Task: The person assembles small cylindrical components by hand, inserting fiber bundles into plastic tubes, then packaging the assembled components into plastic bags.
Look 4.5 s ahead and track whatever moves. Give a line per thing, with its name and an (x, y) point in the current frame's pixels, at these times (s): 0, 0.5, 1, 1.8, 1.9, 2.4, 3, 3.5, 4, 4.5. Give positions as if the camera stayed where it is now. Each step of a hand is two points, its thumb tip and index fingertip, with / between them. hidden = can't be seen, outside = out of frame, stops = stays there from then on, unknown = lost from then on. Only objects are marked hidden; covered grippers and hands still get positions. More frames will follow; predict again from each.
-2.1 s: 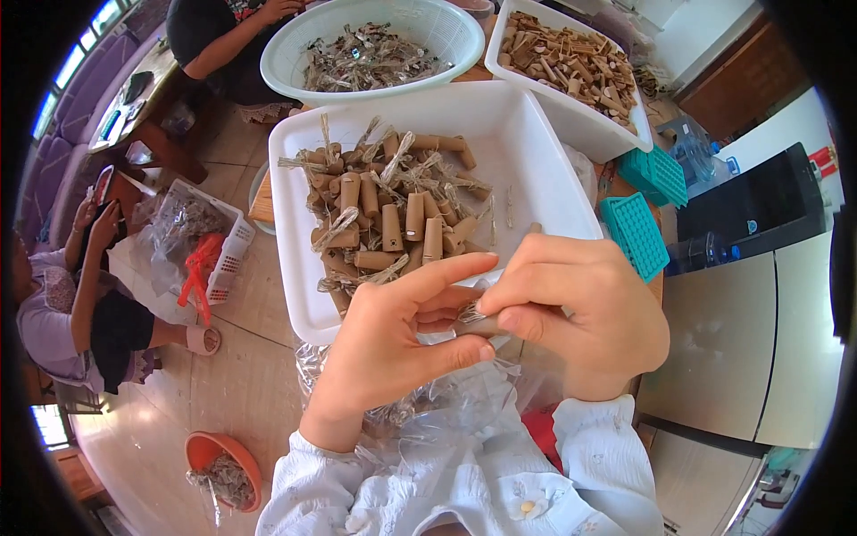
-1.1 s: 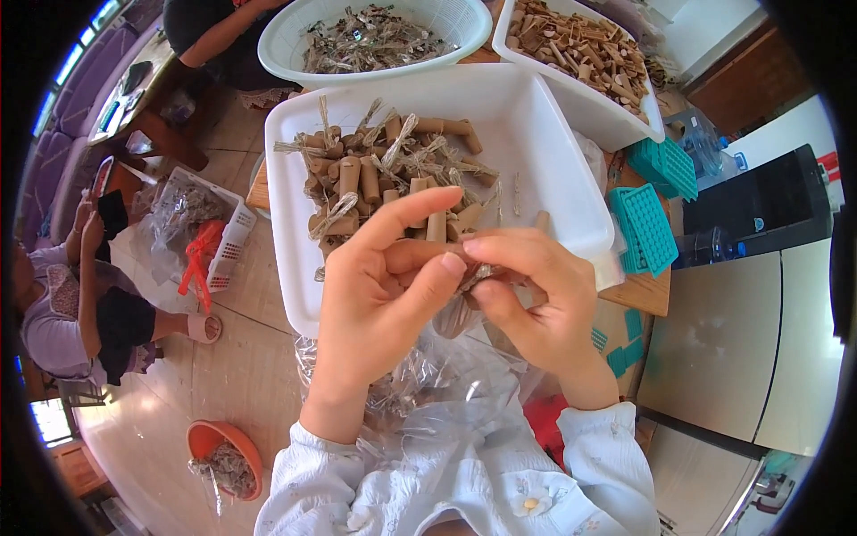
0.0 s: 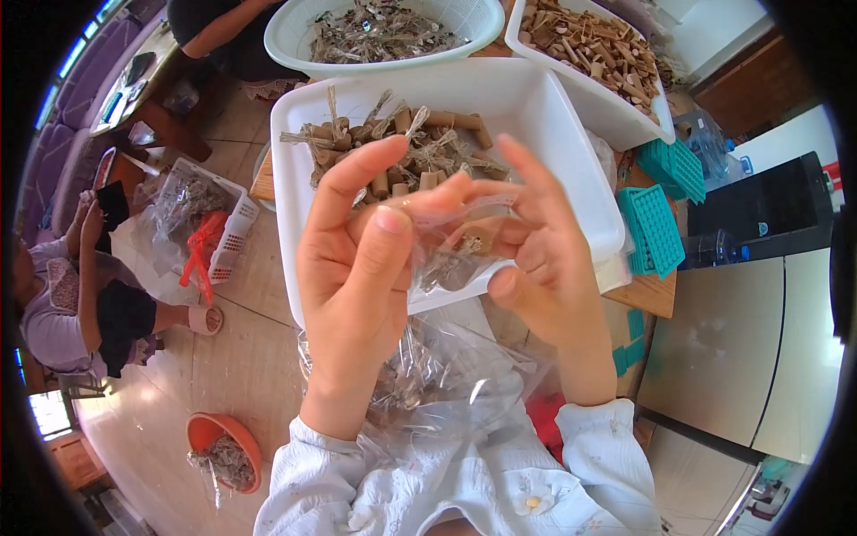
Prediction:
brown tube with twine bundle: (457, 264) (492, 288) (520, 307) (531, 322) (538, 343) (505, 385) (444, 428) hidden hidden hidden
small clear plastic bag: (455, 249) (467, 226) (518, 299) (522, 318) (529, 337) (502, 372) (431, 428) hidden hidden hidden
large clear bag of packed tubes: (422, 382) (422, 382) (422, 382) (422, 382) (422, 382) (422, 382) (395, 375) (382, 379) (430, 358) (430, 358)
left hand: (389, 215)/(394, 140) (439, 243)/(469, 222) (261, 164)/(277, 151) (464, 297)/(458, 296) (479, 320)/(473, 325) (502, 353)/(481, 319) (392, 381)/(371, 387) (354, 375)/(333, 379) (204, 320)/(209, 321) (189, 271)/(185, 270)
right hand: (503, 261)/(477, 190) (474, 246)/(466, 219) (506, 281)/(503, 250) (554, 270)/(516, 267) (572, 285)/(535, 299) (524, 378)/(569, 325) (443, 443)/(486, 450) (432, 401)/(415, 382) (618, 267)/(624, 243) (640, 257)/(637, 238)

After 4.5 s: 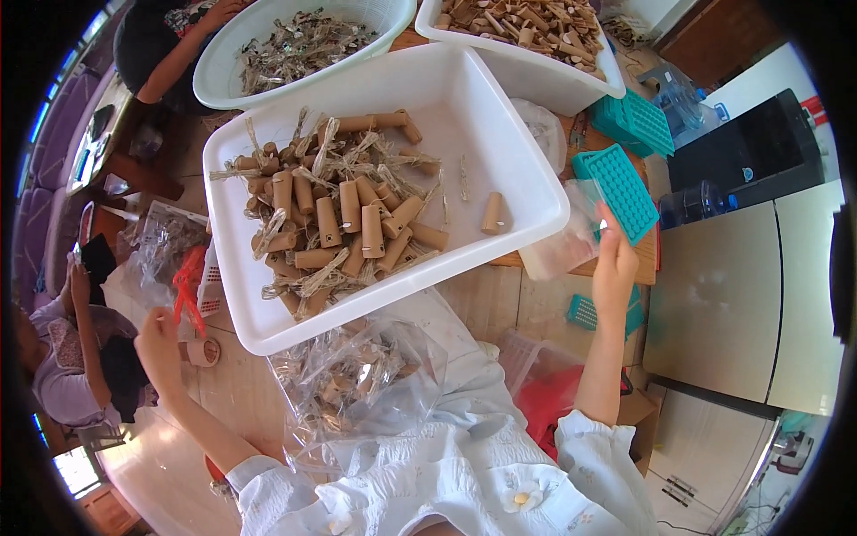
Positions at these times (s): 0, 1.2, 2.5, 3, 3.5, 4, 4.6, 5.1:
small clear plastic bag: (584, 214) (647, 208) (388, 322) (348, 313) (308, 262) (339, 256) (334, 277) (342, 287)
brown tube with twine bundle: hidden hidden (465, 125) (403, 197) (401, 242) (408, 254) (385, 242) (376, 274)
left hand: (168, 314)/(165, 313) (560, 278)/(560, 233) (417, 360)/(441, 334) (379, 341)/(398, 323) (357, 310)/(356, 291) (337, 286)/(340, 264) (336, 320)/(320, 268) (354, 331)/(340, 271)
right hand: (602, 227)/(598, 207) (654, 234)/(655, 215) (493, 105)/(427, 110) (392, 238)/(357, 173) (412, 258)/(398, 207) (443, 259)/(421, 210) (411, 250)/(394, 211) (394, 281)/(382, 246)

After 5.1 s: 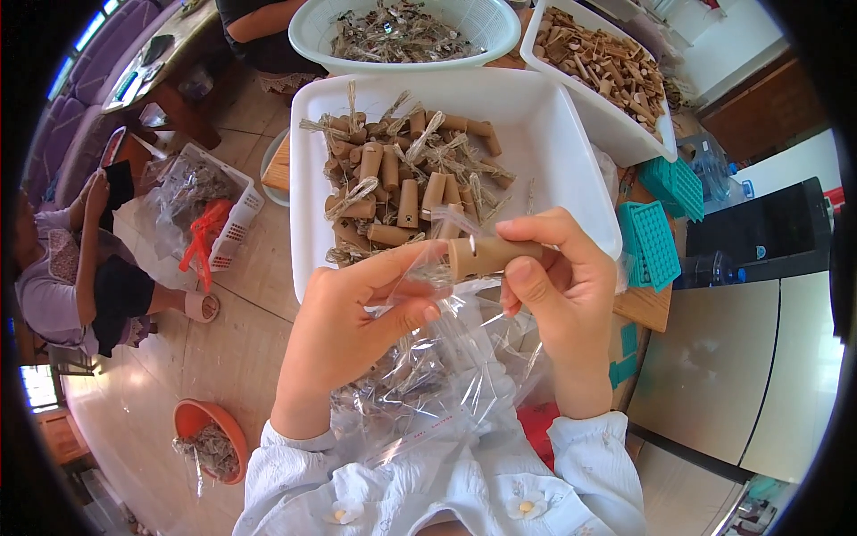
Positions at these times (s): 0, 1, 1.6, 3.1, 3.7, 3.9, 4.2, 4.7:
large clear bag of packed tubes: (422, 375) (422, 375) (422, 375) (422, 375) (422, 375) (422, 375) (422, 375) (381, 375)
small clear plastic bag: (431, 265) (433, 288) (458, 300) (470, 338) (512, 382) (552, 379) (560, 388) (513, 402)
brown tube with twine bundle: (493, 256) (449, 292) (449, 302) (466, 343) (507, 385) (552, 384) (560, 390) (518, 400)
left hand: (432, 310)/(432, 250) (462, 330)/(453, 271) (471, 332)/(472, 271) (422, 353)/(431, 346) (443, 346)/(438, 359) (454, 405)/(401, 385) (405, 422)/(379, 420) (377, 527)/(372, 520)
right hand: (513, 266)/(501, 234) (469, 293)/(468, 263) (486, 345)/(498, 253) (506, 333)/(477, 318) (547, 326)/(540, 364) (637, 346)/(599, 365) (558, 395)/(599, 381) (502, 415)/(522, 425)

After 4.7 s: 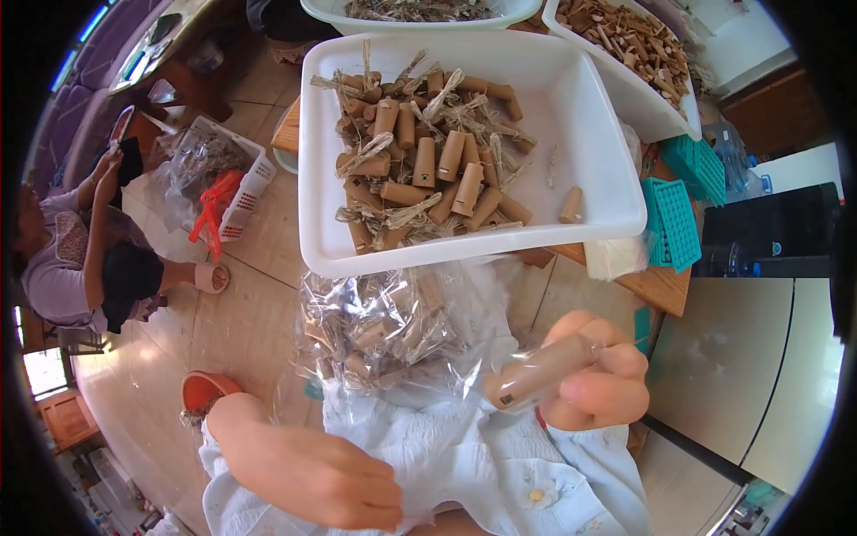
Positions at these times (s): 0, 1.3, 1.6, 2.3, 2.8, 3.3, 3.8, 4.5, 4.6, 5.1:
large clear bag of packed tubes: (391, 342) (414, 338) stops
small clear plastic bag: hidden hidden (610, 245) (657, 235) (674, 243) (561, 329) (434, 215) (419, 224) (425, 217) (486, 219)
brown tube with twine bundle: (513, 106) (513, 106) (513, 106) (513, 106) (513, 106) (513, 106) (513, 111) (585, 73) (597, 58) (534, 55)
left hand: (378, 505)/(373, 498) (174, 320)/(191, 317) (239, 308)/(242, 297) (232, 225)/(232, 218) (382, 309)/(388, 286) (535, 344)/(563, 301) (408, 218)/(427, 203) (392, 229)/(407, 228) (400, 230)/(417, 232) (459, 220)/(484, 228)
right hand: (520, 389)/(543, 400) (571, 397)/(574, 374) (627, 278)/(637, 254) (655, 263)/(669, 243) (679, 257)/(695, 240) (560, 352)/(565, 334) (525, 108)/(532, 100) (556, 62)/(557, 54) (574, 60)/(568, 45) (529, 79)/(502, 35)

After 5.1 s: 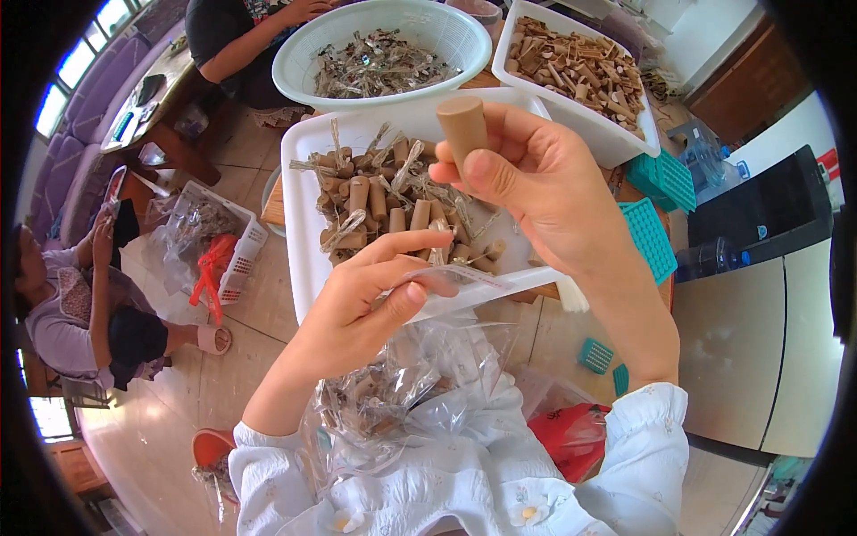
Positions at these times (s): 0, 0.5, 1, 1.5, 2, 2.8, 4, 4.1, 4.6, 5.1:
small clear plastic bag: (449, 281) (448, 274) (427, 288) (450, 313) (369, 279) (406, 345) (434, 409) (413, 400) (406, 318) (439, 396)
brown tube with twine bundle: (466, 137) (482, 116) (519, 131) (483, 141) (494, 270) (500, 275) (415, 202) (414, 224) (499, 302) (403, 277)
left hand: (425, 287)/(448, 289) (426, 292)/(449, 302) (406, 307)/(442, 323) (430, 317)/(433, 294) (356, 262)/(333, 263) (365, 314)/(355, 327) (419, 377)/(402, 375) (379, 370)/(354, 366) (375, 305)/(362, 321) (406, 371)/(394, 384)
right hand: (462, 163)/(443, 115) (500, 126)/(448, 88) (558, 138)/(458, 82) (508, 154)/(446, 105) (490, 294)/(480, 220) (492, 323)/(485, 208) (408, 238)/(422, 171) (410, 251)/(426, 196) (457, 376)/(496, 304) (408, 296)/(430, 247)

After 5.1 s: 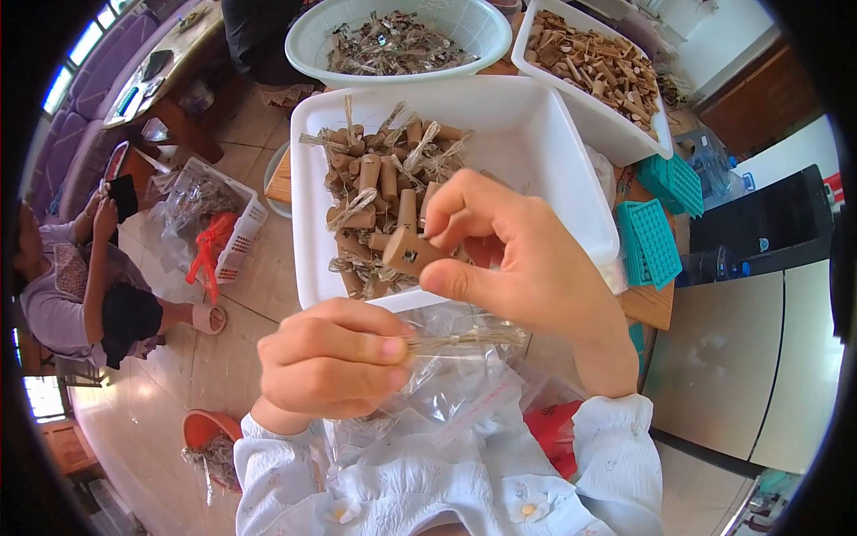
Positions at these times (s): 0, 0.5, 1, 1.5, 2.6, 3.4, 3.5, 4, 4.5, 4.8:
small clear plastic bag: (449, 382) (388, 286) (391, 313) (399, 257) (433, 254) (436, 277) (427, 287) (418, 286) (416, 312) (434, 350)
brown tube with twine bundle: (418, 255) (464, 233) (440, 255) (544, 200) (498, 235) (475, 265) (456, 279) (431, 276) (416, 311) (430, 335)
left hand: (414, 355)/(403, 368) (355, 291)/(336, 305) (392, 306)/(379, 304) (393, 272)/(391, 248) (424, 295)/(428, 258) (435, 318)/(441, 262) (437, 318)/(444, 262) (433, 318)/(429, 245) (435, 343)/(419, 247) (447, 378)/(429, 290)
right hand: (422, 276)/(447, 225) (460, 245)/(477, 220) (434, 269)/(438, 241) (535, 225)/(529, 182) (498, 256)/(522, 216) (472, 284)/(499, 234) (460, 288)/(486, 242) (447, 299)/(451, 256) (462, 382)/(457, 257) (443, 358)/(438, 294)

